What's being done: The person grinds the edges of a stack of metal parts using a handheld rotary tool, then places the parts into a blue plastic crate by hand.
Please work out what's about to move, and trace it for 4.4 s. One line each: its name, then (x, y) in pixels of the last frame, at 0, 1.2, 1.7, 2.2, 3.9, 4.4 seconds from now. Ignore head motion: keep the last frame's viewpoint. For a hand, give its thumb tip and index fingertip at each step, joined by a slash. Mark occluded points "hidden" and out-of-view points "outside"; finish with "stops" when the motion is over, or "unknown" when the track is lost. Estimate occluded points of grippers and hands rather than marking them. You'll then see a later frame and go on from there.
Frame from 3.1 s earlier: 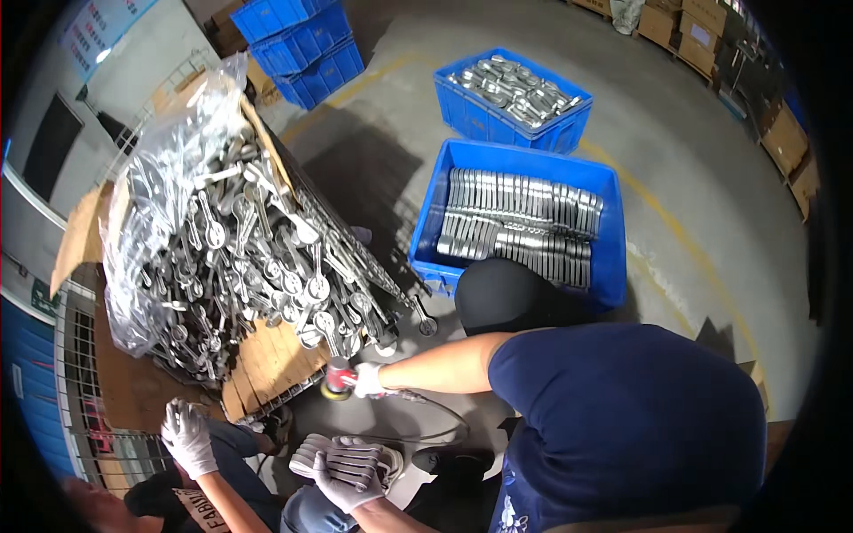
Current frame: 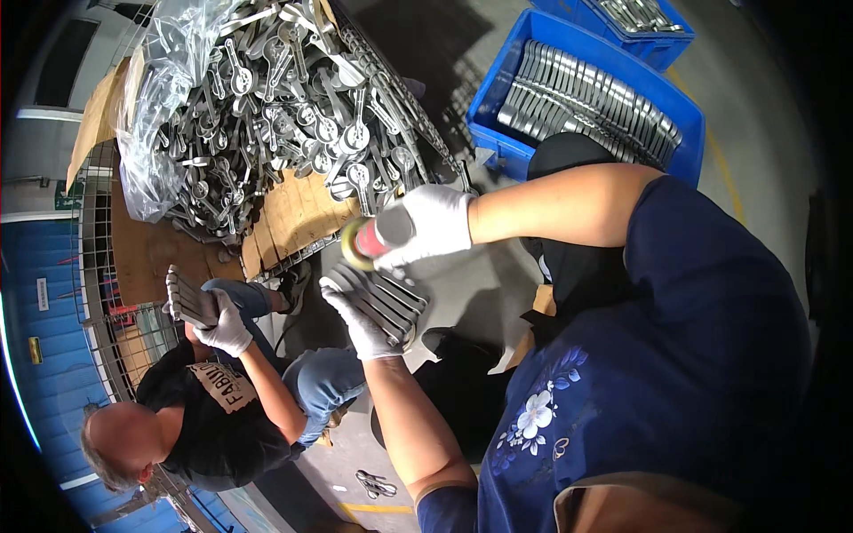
red rotary grinder with yellow disc: (373, 239) (379, 259) (393, 268) (380, 249) (342, 254) (349, 255)
stack of metal handle parts: (380, 301) (376, 320) (396, 335) (370, 343) (336, 306) (351, 319)
left hand: (319, 295)/(371, 259) (371, 299)/(367, 272) (346, 321)/(375, 289) (335, 329)/(332, 316) (238, 293)/(232, 275) (311, 322)/(336, 287)
right hand: (388, 271)/(385, 242) (391, 290)/(389, 251) (413, 293)/(407, 283) (390, 282)/(390, 273) (325, 281)/(332, 283) (335, 271)/(347, 279)

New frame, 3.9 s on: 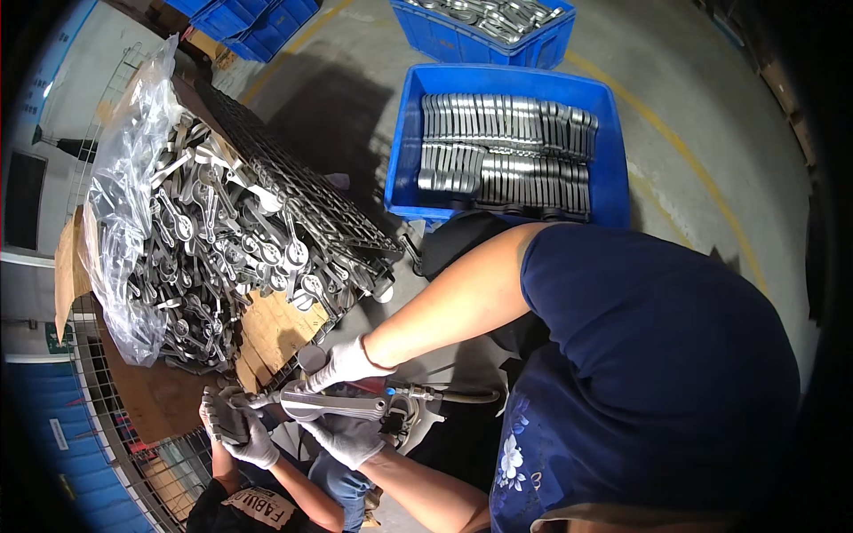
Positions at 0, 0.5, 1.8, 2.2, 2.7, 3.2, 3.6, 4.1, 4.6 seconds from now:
red rotary grinder with yellow disc: (315, 365) (323, 363) (346, 400) (321, 358) (351, 390) (311, 349) (344, 386) (311, 350) (340, 390)
stack of metal handle parts: (333, 404) (344, 416) (361, 401) (377, 409) (372, 412) (380, 408) (374, 411) (368, 405) (371, 416)
left hand: (243, 414)/(233, 400) (310, 427)/(322, 392) (328, 399)/(351, 375) (368, 396)/(353, 378) (319, 400)/(352, 367) (343, 405)/(368, 380) (315, 406)/(349, 374) (324, 405)/(365, 380) (322, 410)/(347, 382)
right hand: (306, 393)/(315, 390) (314, 380)/(329, 382) (373, 420)/(356, 377) (342, 384)/(330, 354) (377, 399)/(361, 365) (329, 379)/(322, 343) (368, 407)/(358, 361) (331, 377)/(331, 338) (365, 412)/(353, 370)

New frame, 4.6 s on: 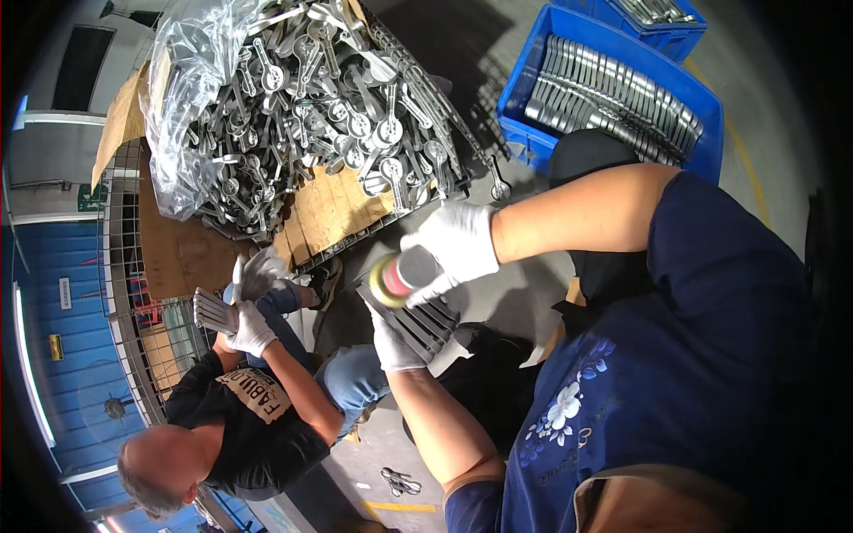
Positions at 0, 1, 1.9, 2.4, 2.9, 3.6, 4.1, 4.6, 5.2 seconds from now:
red rotary grinder with yellow disc: (404, 274) (399, 308) (403, 305) (415, 300) (411, 289) (412, 248) (421, 273) (418, 289) (418, 265)
stack of metal handle parts: (414, 317) (377, 312) (374, 327) (384, 318) (418, 335) (426, 319) (419, 328) (414, 327) (375, 319)
left hand: (365, 297)/(402, 274) (338, 310)/(364, 276) (385, 303)/(349, 290) (399, 303)/(365, 285) (395, 302)/(411, 283) (442, 329)/(420, 290) (438, 326)/(400, 290) (433, 310)/(391, 288) (398, 320)/(356, 296)
right hand: (423, 305)/(424, 257) (412, 340)/(400, 309) (422, 322)/(418, 294) (439, 340)/(432, 300) (431, 321)/(421, 283) (414, 279)/(417, 269) (430, 306)/(430, 274) (427, 320)/(431, 285) (423, 293)/(418, 276)

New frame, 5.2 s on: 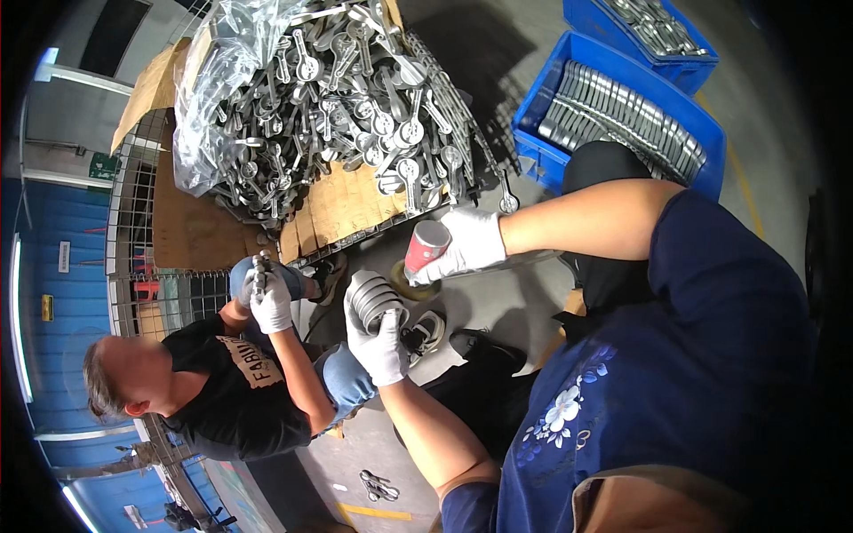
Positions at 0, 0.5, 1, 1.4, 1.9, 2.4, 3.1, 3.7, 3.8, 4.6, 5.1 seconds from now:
red rotary grinder with yellow disc: (424, 255) (403, 236) (405, 251) (407, 258) (410, 271) (416, 284) (402, 264) (402, 274) (397, 270) (404, 253) (399, 240)
stack of metal handle parts: (377, 304) (409, 311) (424, 316) (423, 311) (406, 308) (393, 310) (422, 307) (427, 311) (427, 310) (405, 313) (401, 318)
left hand: (400, 305)/(361, 281) (408, 308)/(410, 288) (382, 294)/(412, 274) (365, 294)/(410, 265) (356, 291)/(390, 263) (404, 296)/(371, 276) (386, 286)/(394, 275) (384, 285)/(408, 267) (395, 289)/(409, 276) (420, 300)/(392, 286) (423, 299)/(394, 283)
right hand: (427, 281)/(423, 266) (405, 265)/(396, 255) (407, 283)/(404, 259) (412, 289)/(412, 265) (414, 304)/(419, 268) (423, 317)/(429, 286) (411, 295)/(420, 251) (409, 308)/(417, 263) (405, 304)/(415, 260) (414, 285)/(414, 238) (408, 276)/(405, 242)

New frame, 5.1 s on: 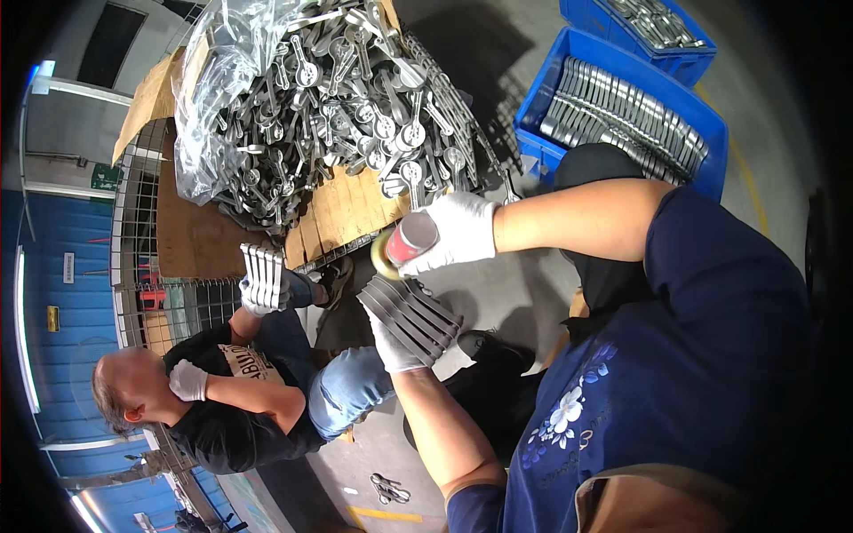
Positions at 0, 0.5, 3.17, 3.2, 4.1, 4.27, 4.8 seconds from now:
red rotary grinder with yellow disc: (407, 241) (401, 243) (419, 239) (419, 242) (435, 291) (440, 288) (429, 276)
stack of metal handle parts: (409, 318) (407, 316) (363, 327) (364, 325) (360, 324) (357, 324) (373, 314)
left hand: (431, 300)/(402, 284) (420, 300)/(394, 284) (324, 330)/(326, 301) (325, 327)/(327, 299) (335, 324)/(316, 307) (350, 303)/(319, 298) (341, 311)/(327, 299)
right hand: (416, 277)/(413, 243) (412, 283)/(414, 242) (417, 276)/(422, 252) (415, 282)/(420, 252) (437, 323)/(440, 280) (442, 321)/(447, 279) (430, 312)/(437, 264)

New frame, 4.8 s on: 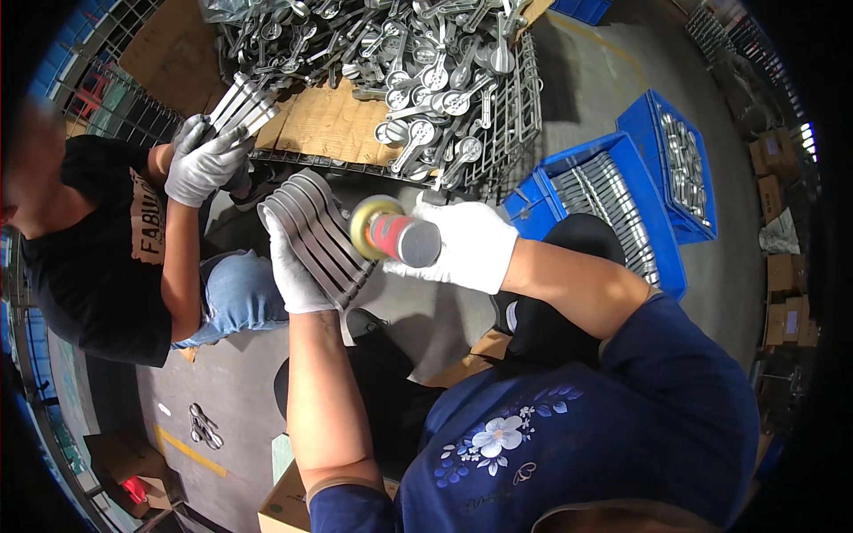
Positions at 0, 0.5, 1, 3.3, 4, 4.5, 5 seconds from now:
red rotary grinder with yellow disc: (395, 236) (395, 233) (399, 218) (460, 252) hidden hidden hidden
stack of metal handle parts: (317, 239) (323, 240) (320, 235) (307, 218) (524, 275) (528, 291) (601, 229)
left hand: (281, 215)/(281, 191) (283, 218)/(301, 185) (343, 221)/(311, 198) (281, 145)/(310, 141) (482, 215)/(514, 208) (529, 298)/(538, 273) (590, 249)/(583, 272)
right hand: (395, 272)/(423, 229) (393, 277)/(413, 227) (396, 265)/(408, 218) (359, 193)/(357, 208) (527, 302)/(550, 251) (539, 294)/(540, 271) (596, 226)/(606, 205)

